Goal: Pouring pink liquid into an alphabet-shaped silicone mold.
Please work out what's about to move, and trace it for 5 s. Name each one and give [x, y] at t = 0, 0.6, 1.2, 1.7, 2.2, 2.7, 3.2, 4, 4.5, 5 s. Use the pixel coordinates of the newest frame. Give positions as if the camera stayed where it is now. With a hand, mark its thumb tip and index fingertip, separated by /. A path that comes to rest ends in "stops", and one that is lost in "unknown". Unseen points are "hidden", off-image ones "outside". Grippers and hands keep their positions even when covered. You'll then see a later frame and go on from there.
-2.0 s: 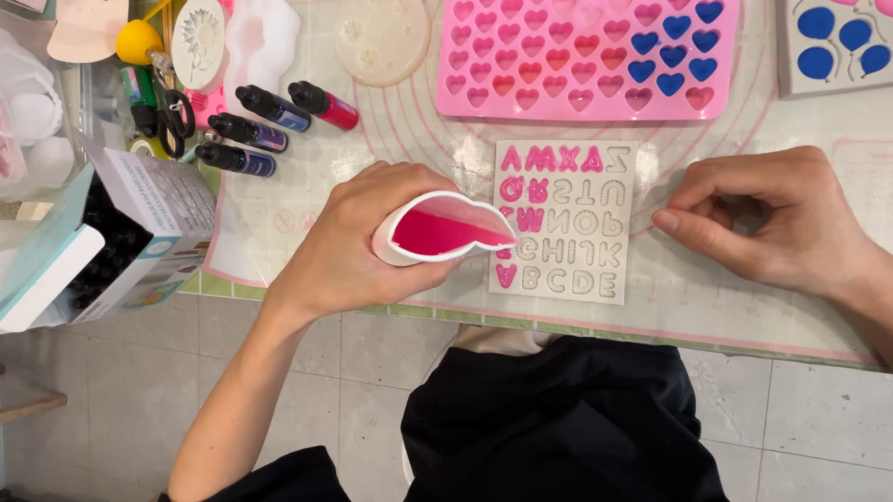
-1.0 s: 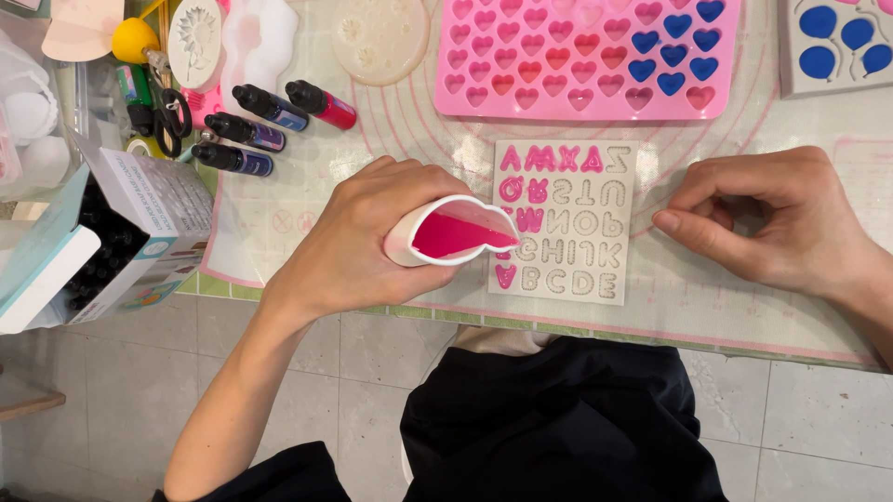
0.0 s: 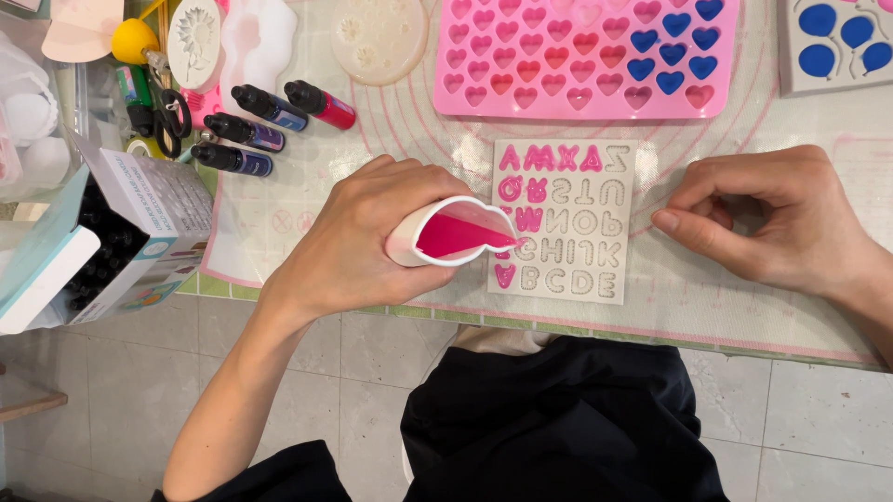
white paper cup of pink liquid: [452, 233] [451, 236] [451, 234] [448, 231] [440, 222] [416, 219] [445, 258] [468, 277] stops
left hand: [454, 267]/[470, 210] [451, 271]/[469, 212] [449, 269]/[467, 206] [449, 267]/[465, 206] [453, 262]/[457, 200] [442, 257]/[435, 198] [456, 294]/[456, 229] [481, 304]/[483, 248] stops

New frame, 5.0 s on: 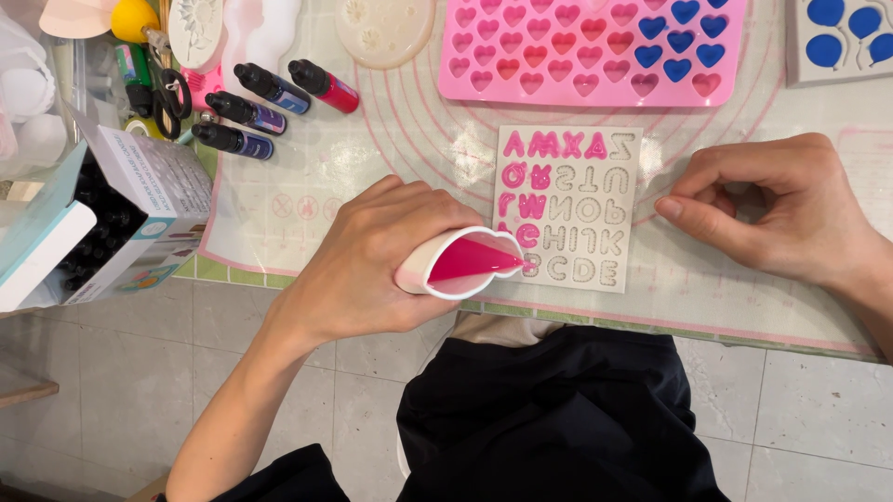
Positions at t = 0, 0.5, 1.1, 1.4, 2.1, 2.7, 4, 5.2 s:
white paper cup of pink liquid: [462, 262] [460, 256] [469, 257] [472, 260] [471, 269] [407, 244] outside outside
left hand: [478, 293]/[481, 234] [478, 285]/[484, 231] [483, 289]/[492, 226] [483, 292]/[491, 227] [485, 300]/[496, 237] [442, 280]/[429, 213] [715, 167]/[726, 118] [614, 94]/[632, 113]
right hand: [669, 207]/[682, 210] [669, 207]/[680, 211] [668, 208]/[679, 212] [669, 208]/[682, 211] [674, 207]/[686, 212] [689, 203]/[700, 211] outside outside

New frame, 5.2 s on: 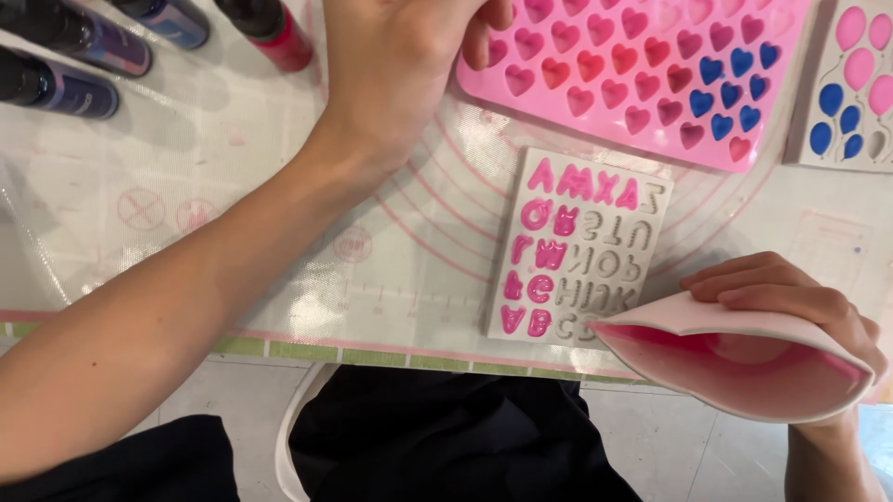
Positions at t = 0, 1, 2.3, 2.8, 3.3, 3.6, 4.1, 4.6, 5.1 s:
white paper cup of pink liquid: [739, 358] [751, 355] [728, 342] [710, 331] [694, 323] [696, 319] [694, 318] [706, 316] [756, 318]
left hand: outside/[504, 13] [484, 0]/[491, 59] unknown
right hand: [679, 353]/[738, 292] [698, 345]/[755, 290] [697, 317]/[740, 272] [680, 321]/[733, 265] [665, 327]/[722, 263] [668, 324]/[722, 261] [666, 324]/[723, 259] [669, 310]/[727, 251] [695, 318]/[761, 252]

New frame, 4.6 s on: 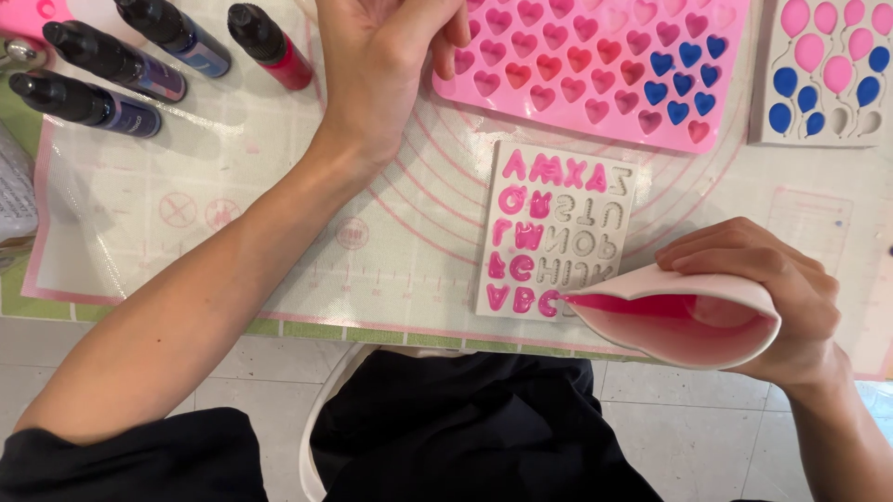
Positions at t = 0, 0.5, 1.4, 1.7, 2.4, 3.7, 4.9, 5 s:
white paper cup of pink liquid: [675, 318] [723, 318] [695, 312] [691, 313] [683, 313] [683, 314] [733, 315] [725, 316]
left hand: outside/[457, 32] outside/[454, 30] outside/[454, 27] outside/[456, 26] outside/[454, 22] outside/[457, 21] outside/[454, 10] outside/[454, 9]
right hand: [643, 314]/[688, 254] [668, 320]/[722, 254] [655, 313]/[705, 251] [655, 314]/[705, 252] [653, 315]/[700, 252] [654, 322]/[696, 256] [683, 311]/[743, 253] [682, 313]/[738, 254]

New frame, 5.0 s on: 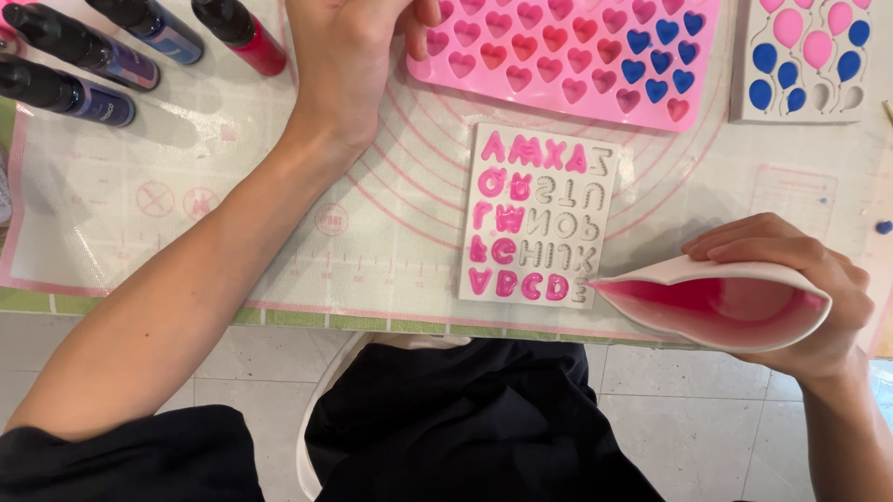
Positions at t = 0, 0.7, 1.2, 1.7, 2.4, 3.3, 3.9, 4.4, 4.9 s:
white paper cup of pink liquid: [716, 303] [705, 303] [704, 308] [699, 310] [700, 313] [723, 303] [769, 264] [741, 254] [712, 266]
left hand: outside/[431, 3] outside/[430, 1] outside/[430, 2] outside outside outside outside outside outside
right hand: [673, 302]/[726, 239] [669, 303]/[718, 243] [667, 305]/[716, 247] [664, 309]/[713, 252] [665, 313]/[714, 254] [678, 295]/[731, 239] [695, 292]/[765, 215] [683, 285]/[735, 213] [669, 277]/[729, 209]

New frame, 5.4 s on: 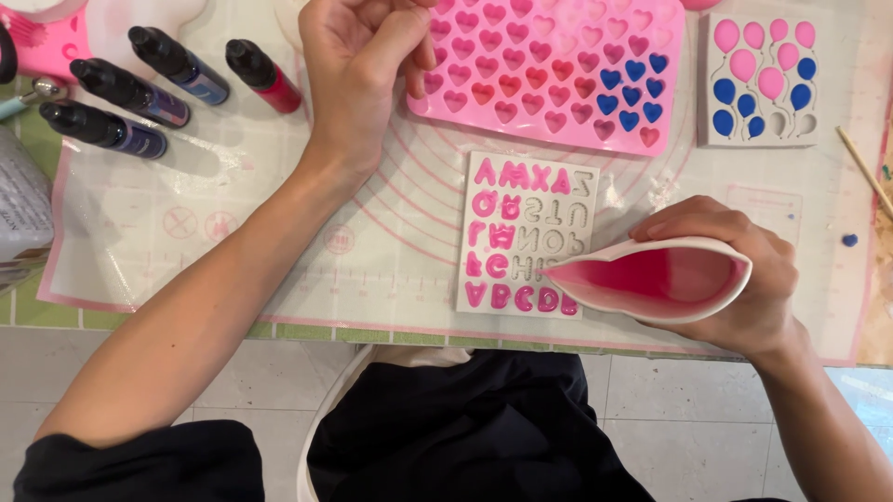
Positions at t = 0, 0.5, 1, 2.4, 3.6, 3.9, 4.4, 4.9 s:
white paper cup of pink liquid: [653, 280] [630, 280] [626, 279] [628, 277] [635, 267] stops
left hand: [419, 11]/[430, 15] [422, 10]/[429, 45] stops
right hand: [620, 291]/[664, 223] [611, 289]/[642, 224] [610, 294]/[638, 225] [612, 296]/[636, 225] [613, 285]/[645, 211] stops

